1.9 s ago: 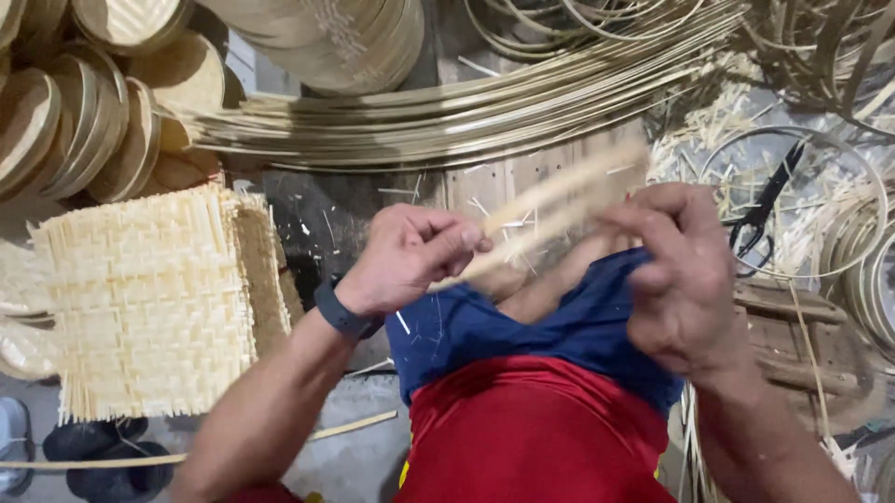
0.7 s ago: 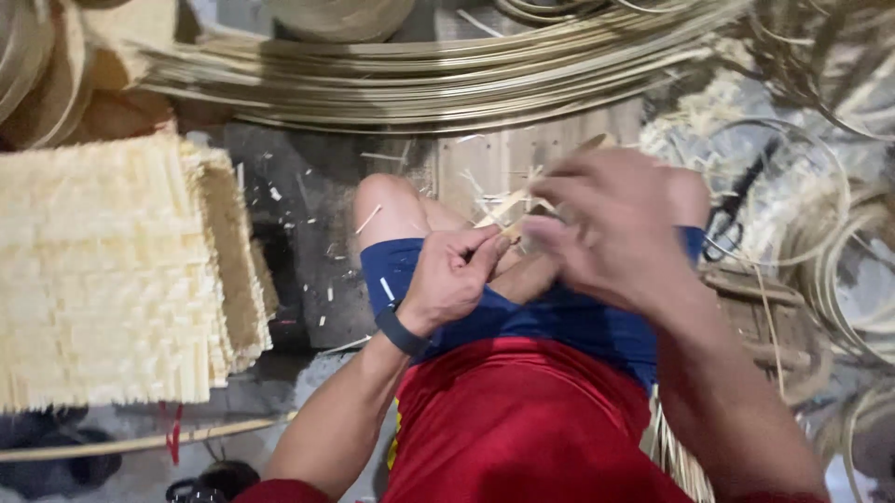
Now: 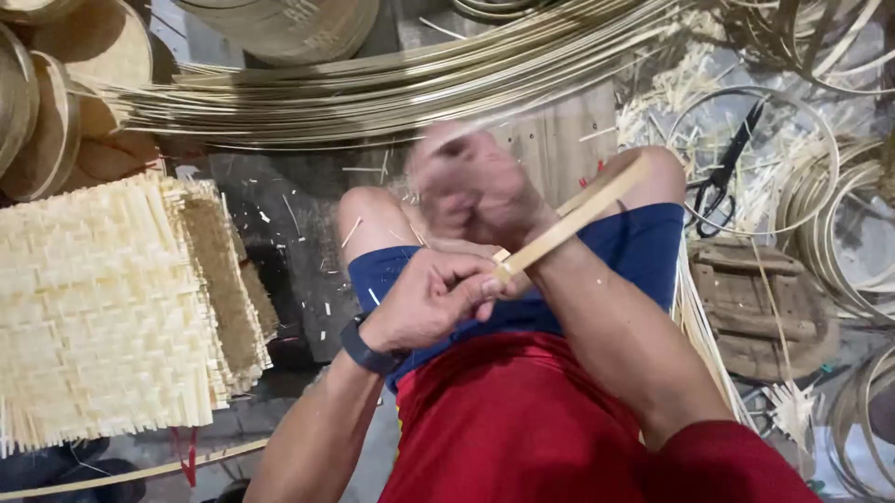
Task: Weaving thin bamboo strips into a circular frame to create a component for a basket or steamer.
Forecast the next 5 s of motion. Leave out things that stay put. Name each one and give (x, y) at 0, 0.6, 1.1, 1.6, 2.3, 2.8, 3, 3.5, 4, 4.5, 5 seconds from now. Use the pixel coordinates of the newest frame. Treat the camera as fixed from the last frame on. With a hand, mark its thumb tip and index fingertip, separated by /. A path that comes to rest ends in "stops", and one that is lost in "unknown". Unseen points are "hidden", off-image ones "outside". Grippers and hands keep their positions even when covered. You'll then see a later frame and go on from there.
flat bamboo hoop strip: (559, 217) (477, 177) (566, 215) (510, 157) (455, 164) (490, 197) (432, 132) (390, 331) (417, 373) (472, 301) (533, 230)
thin bamboo binding strip: (489, 123) (490, 199) (490, 257) (486, 242) (476, 356) (449, 224) (443, 221) (459, 242) (429, 231) (466, 248) (507, 268)
left hand: (494, 282)/(507, 292) (448, 244)/(459, 252) (504, 289)/(516, 295) (464, 244)/(477, 253) (436, 245)/(443, 231) (414, 252)/(402, 227) (374, 264)/(392, 264) (451, 243)/(455, 238) (462, 236)/(473, 239) (430, 197)/(431, 214) (481, 222)/(490, 195)
right hand: (452, 160)/(452, 174) (475, 298)/(464, 284) (458, 179)/(446, 195) (520, 267)/(514, 270) (465, 278)/(458, 259) (416, 243)/(393, 238) (409, 262)/(409, 265) (472, 254)/(474, 249) (475, 248)/(475, 240) (537, 222)/(537, 203) (494, 222)/(490, 249)

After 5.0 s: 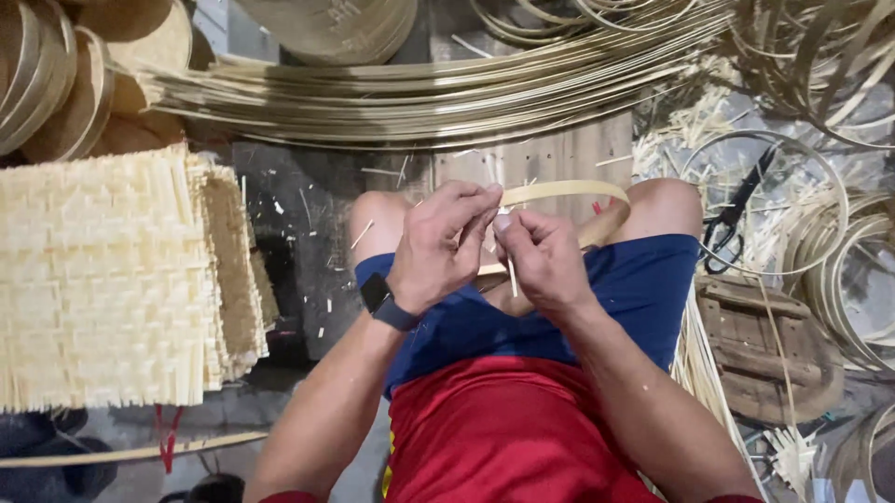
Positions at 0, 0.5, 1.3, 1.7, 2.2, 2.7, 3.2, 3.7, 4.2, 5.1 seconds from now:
flat bamboo hoop strip: (538, 228) (504, 230) (574, 286) (561, 296) (543, 247) (514, 226) (503, 267) hidden hidden hidden
thin bamboo binding strip: (510, 265) (485, 273) (476, 204) (471, 214) hidden hidden hidden hidden hidden hidden
left hand: (488, 217)/(499, 191) (470, 209)/(474, 189) (482, 198)/(496, 192) (454, 149)/(490, 226) (423, 187)/(436, 216) (388, 180)/(397, 208) (402, 194)/(406, 220) (439, 173)/(446, 183) (438, 166)/(441, 163) (432, 137)/(436, 145)
right hand: (499, 219)/(494, 246) (492, 326)/(521, 345) (503, 225)/(527, 169) (467, 235)/(504, 208) (622, 138)/(612, 171) (646, 143)/(610, 178) (590, 188)/(596, 208) (656, 201)/(651, 215) (681, 343)/(670, 364) (697, 257)/(648, 281)

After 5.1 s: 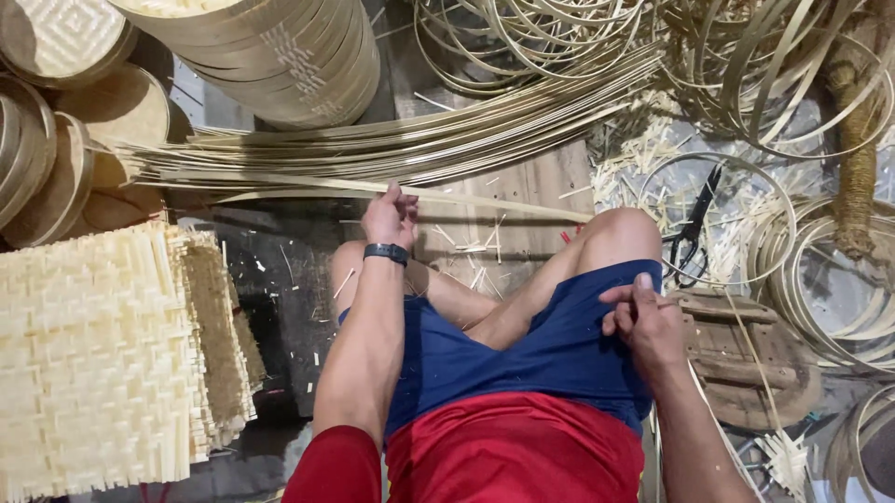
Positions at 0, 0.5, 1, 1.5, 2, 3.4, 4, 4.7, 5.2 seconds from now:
flat bamboo hoop strip: (399, 191) (416, 249) (493, 329) (479, 305) (491, 306) (518, 187) (502, 204) (476, 240) (526, 253)
thin bamboo binding strip: hidden hidden hidden hidden hidden (544, 244) (510, 273) (442, 195) (488, 271)
left hand: (393, 182)/(397, 189) (406, 250)/(397, 243) (115, 272)/(118, 248) (454, 251)/(465, 253) (499, 265)/(494, 287) (471, 262)/(485, 270) (466, 260)/(480, 266) (478, 278)/(485, 276) (485, 293)/(499, 303)
right hand: (643, 274)/(605, 301) (786, 225)/(778, 221) (759, 185)/(764, 185) (536, 271)/(504, 283) (561, 273)/(513, 278) (571, 269)/(564, 260) (540, 289)/(528, 287) (527, 263)/(530, 243) (532, 228)/(540, 243)

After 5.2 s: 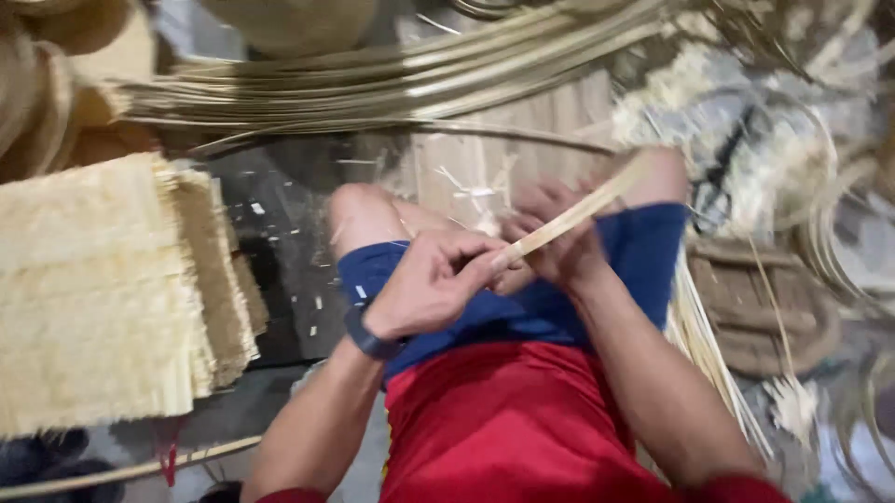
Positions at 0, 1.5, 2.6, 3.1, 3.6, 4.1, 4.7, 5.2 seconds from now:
flat bamboo hoop strip: (538, 217) (452, 168) (510, 344) (324, 303) (331, 314) (345, 323) (358, 331) (379, 342)
thin bamboo binding strip: (496, 235) (441, 230) (428, 220) (463, 233) (472, 237) (480, 237) (482, 234) (500, 199)
left hand: (493, 258)/(507, 269) (424, 229)/(427, 205) (420, 225)/(423, 226) (449, 227)/(458, 223) (446, 199)/(469, 220) (458, 195)/(478, 212) (461, 200)/(481, 223) (477, 203)/(489, 225)
right hand: (544, 190)/(553, 207) (456, 263)/(455, 250) (438, 221)/(436, 211) (470, 232)/(469, 226) (481, 227)/(483, 224) (491, 232)/(488, 228) (487, 240)/(487, 236) (489, 239)/(499, 229)

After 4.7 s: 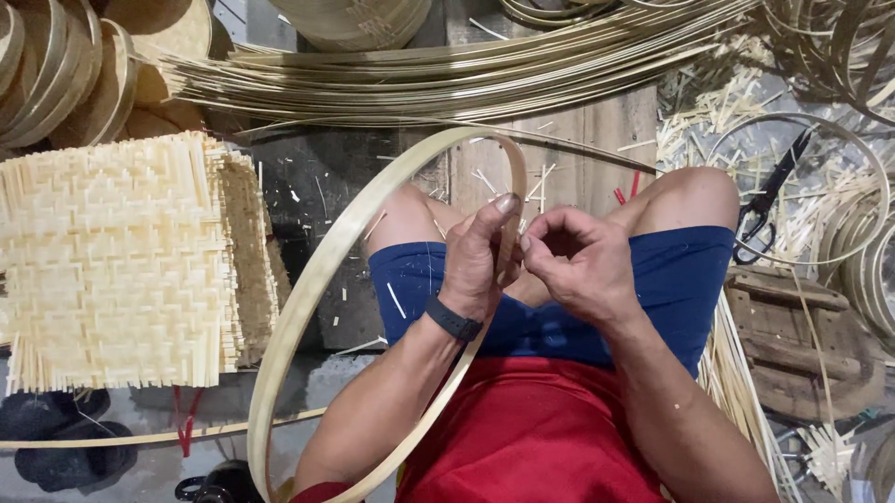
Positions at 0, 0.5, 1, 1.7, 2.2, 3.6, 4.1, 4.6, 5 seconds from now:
flat bamboo hoop strip: (389, 321) (409, 335) (506, 197) (522, 224) (537, 234) (567, 265) (524, 210) outside hidden
thin bamboo binding strip: (520, 235) (542, 200) (511, 190) (471, 178) (495, 219) hidden hidden hidden hidden
left hand: (502, 198)/(519, 223) (518, 202)/(527, 226) (438, 160)/(437, 158) (454, 195)/(468, 174) (491, 214)/(491, 199) (462, 147)/(491, 216) (408, 130)/(414, 160) (391, 173)/(413, 183) (411, 218)/(421, 214)
right hand: (525, 241)/(526, 237) (528, 240)/(538, 230) (640, 240)/(635, 222) (457, 284)/(467, 303) (496, 228)/(497, 247) (534, 171)/(528, 149) (659, 130)/(623, 153) (743, 55)/(698, 60) (581, 146)/(568, 163)

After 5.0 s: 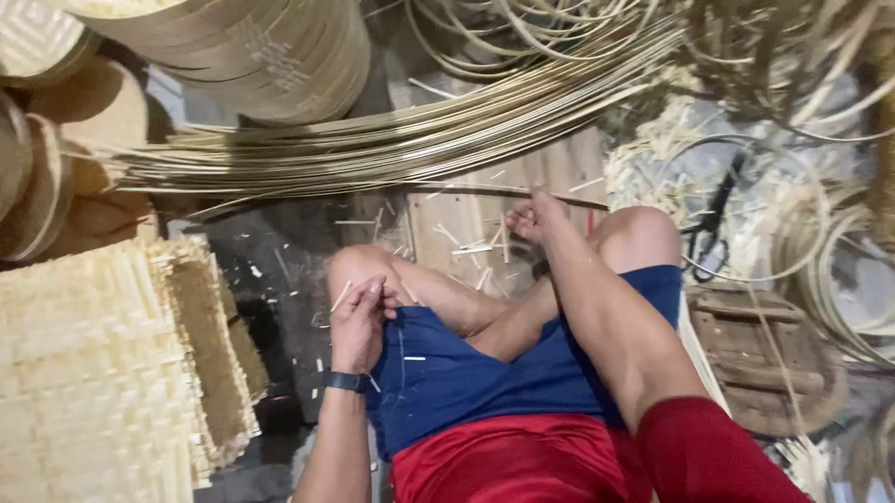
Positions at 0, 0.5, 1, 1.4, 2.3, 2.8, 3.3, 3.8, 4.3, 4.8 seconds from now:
flat bamboo hoop strip: (399, 184) (461, 233) (517, 334) (484, 330) (501, 353) (499, 310) (453, 250) (490, 238) (574, 246) (556, 247)
thin bamboo binding strip: hidden hidden hidden hidden hidden hidden hidden (707, 378) (605, 344) (603, 337)
left hand: (374, 287)/(385, 280) (291, 248)/(331, 243) (143, 252)/(174, 233) (445, 282)/(453, 292) (495, 330)/(496, 340) (445, 319)/(458, 325) (419, 288)/(431, 295) (474, 302)/(484, 304) (568, 319)/(577, 324) (544, 313)/(559, 305)
right hand: (536, 184)/(527, 201) (713, 146)/(683, 157) (750, 204)/(747, 190) (552, 287)/(491, 302) (551, 344)/(533, 331) (740, 285)/(754, 259) (697, 317)/(695, 319) (701, 331)/(699, 329) (627, 365)/(623, 362) (631, 362)/(629, 359)

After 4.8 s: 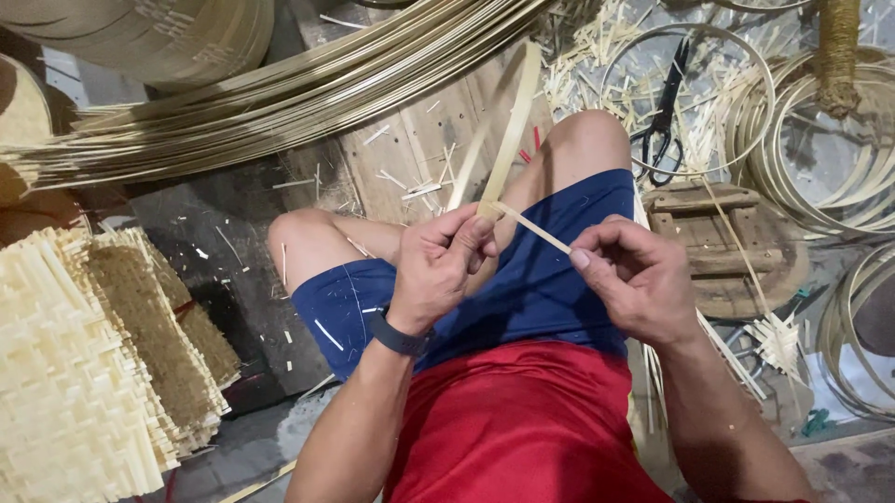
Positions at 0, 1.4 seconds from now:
flat bamboo hoop strip: (492, 154) (374, 132)
thin bamboo binding strip: (545, 235) (568, 219)
left hand: (483, 220)/(500, 212) (319, 153)/(332, 174)
right hand: (577, 255)/(574, 253) (890, 304)/(889, 302)

